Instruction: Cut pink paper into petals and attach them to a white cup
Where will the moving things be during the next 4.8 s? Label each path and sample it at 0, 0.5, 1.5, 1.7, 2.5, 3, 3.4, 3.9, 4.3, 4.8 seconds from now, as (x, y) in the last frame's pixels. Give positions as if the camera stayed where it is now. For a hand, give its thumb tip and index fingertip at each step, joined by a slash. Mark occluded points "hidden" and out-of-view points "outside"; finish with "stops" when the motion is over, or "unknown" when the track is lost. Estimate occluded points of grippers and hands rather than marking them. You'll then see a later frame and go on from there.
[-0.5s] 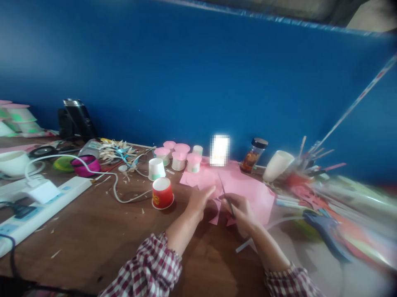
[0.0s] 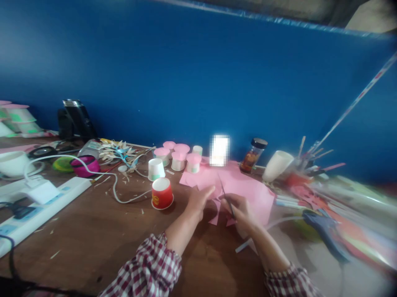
scissors: (225, 195) (224, 194) (224, 194) (224, 194) (225, 194) (225, 194) (225, 195) (224, 194) (232, 191) (242, 188)
round pink paper cutout: (211, 186) (210, 185) (211, 185) (211, 185) (211, 185) (211, 185) (211, 186) (210, 185) (212, 186) (221, 192)
left hand: (215, 184)/(208, 183) (214, 184)/(208, 183) (216, 185)/(212, 183) (215, 184)/(211, 183) (216, 185)/(213, 183) (216, 185)/(211, 183) (215, 185)/(211, 183) (216, 184)/(210, 184) (218, 187)/(214, 186) (226, 198)/(222, 189)
right hand: (221, 199)/(219, 201) (220, 199)/(218, 201) (221, 200)/(219, 201) (221, 200)/(220, 201) (222, 201)/(220, 201) (221, 200)/(220, 201) (222, 201)/(220, 202) (221, 200)/(220, 205) (226, 192)/(227, 187) (233, 189)/(234, 183)

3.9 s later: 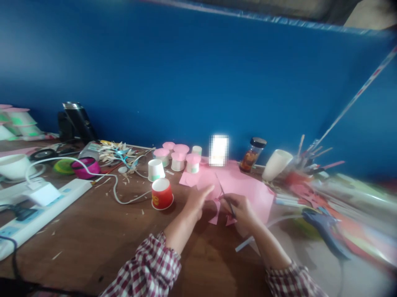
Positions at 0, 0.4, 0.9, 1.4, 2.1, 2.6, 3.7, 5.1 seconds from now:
scissors: (223, 194) (231, 190) (241, 188) (241, 188) (239, 189) (239, 188) (227, 195) (223, 199)
round pink paper cutout: (210, 185) (211, 186) (220, 192) (221, 191) (221, 190) (216, 189) (213, 205) (208, 204)
left hand: (215, 183)/(210, 184) (218, 187)/(213, 186) (226, 198)/(221, 189) (227, 193)/(222, 190) (229, 195)/(224, 192) (217, 187)/(215, 187) (220, 190)/(219, 191) (213, 191)/(214, 191)
right hand: (220, 199)/(220, 204) (225, 192)/(226, 187) (232, 188)/(233, 182) (232, 189)/(236, 181) (231, 189)/(236, 181) (231, 187)/(233, 182) (222, 201)/(223, 192) (225, 207)/(219, 199)

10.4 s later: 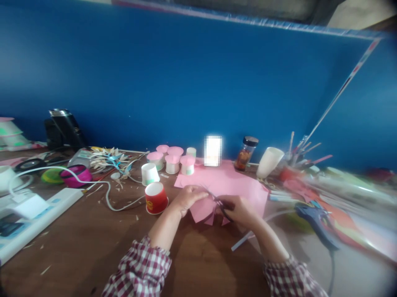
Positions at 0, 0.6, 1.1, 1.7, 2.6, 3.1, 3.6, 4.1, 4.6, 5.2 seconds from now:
scissors: (216, 200) (217, 200) (217, 200) (217, 200) (217, 200) (217, 200) (217, 200) (217, 200) (217, 200) (223, 191)
right hand: (221, 208)/(214, 201) (219, 209)/(215, 201) (219, 209)/(215, 201) (220, 209)/(215, 204) (221, 207)/(216, 203) (221, 208)/(214, 201) (222, 209)/(215, 203) (222, 209)/(216, 205) (220, 209)/(217, 206) (217, 198)/(218, 190)

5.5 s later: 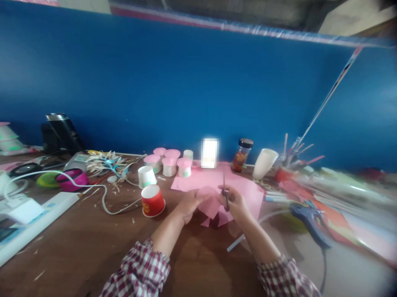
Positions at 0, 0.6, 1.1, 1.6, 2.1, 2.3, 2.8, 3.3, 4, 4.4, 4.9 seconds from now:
scissors: (225, 191) (225, 191) (230, 187) (230, 188) (225, 189) (224, 189) (225, 189) (214, 196) stops
round pink paper cutout: (209, 201) (205, 194) (212, 196) (212, 198) (208, 192) (207, 192) (206, 189) (200, 188) stops
left hand: (212, 195)/(212, 193) (209, 191)/(208, 187) (216, 201)/(212, 198) (214, 198)/(212, 198) (212, 193)/(210, 190) (214, 194)/(213, 193) (213, 193)/(211, 194) (205, 185)/(203, 186) stops
right hand: (216, 195)/(219, 188) (217, 194)/(219, 188) (222, 192)/(224, 184) (221, 190)/(224, 183) (216, 194)/(219, 186) (215, 194)/(218, 186) (217, 192)/(219, 186) (208, 201)/(206, 197) (207, 202)/(204, 201) stops

